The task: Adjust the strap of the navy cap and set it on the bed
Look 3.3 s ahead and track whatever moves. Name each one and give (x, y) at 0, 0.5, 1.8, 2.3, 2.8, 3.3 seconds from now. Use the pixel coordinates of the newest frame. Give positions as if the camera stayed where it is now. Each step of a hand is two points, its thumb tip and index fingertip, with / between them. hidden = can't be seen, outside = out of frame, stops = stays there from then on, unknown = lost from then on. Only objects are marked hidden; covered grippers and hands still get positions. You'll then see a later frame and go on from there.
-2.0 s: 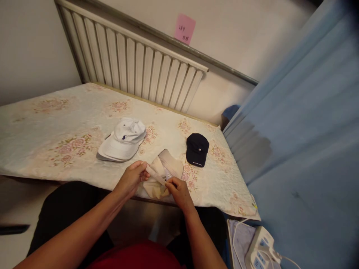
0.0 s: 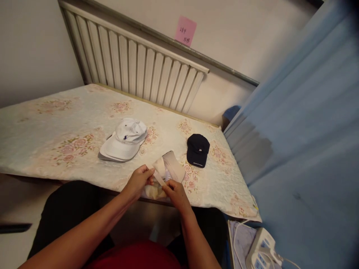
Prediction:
left hand: (157, 169)/(151, 175) (161, 175)/(158, 177) (163, 176)/(160, 179) (160, 177)/(158, 178) (153, 171)/(151, 179) (146, 164)/(143, 162)
right hand: (164, 186)/(165, 192) (164, 186)/(165, 192) (163, 185)/(162, 190) (162, 187)/(162, 192) (159, 188)/(157, 193) (157, 188)/(157, 193)

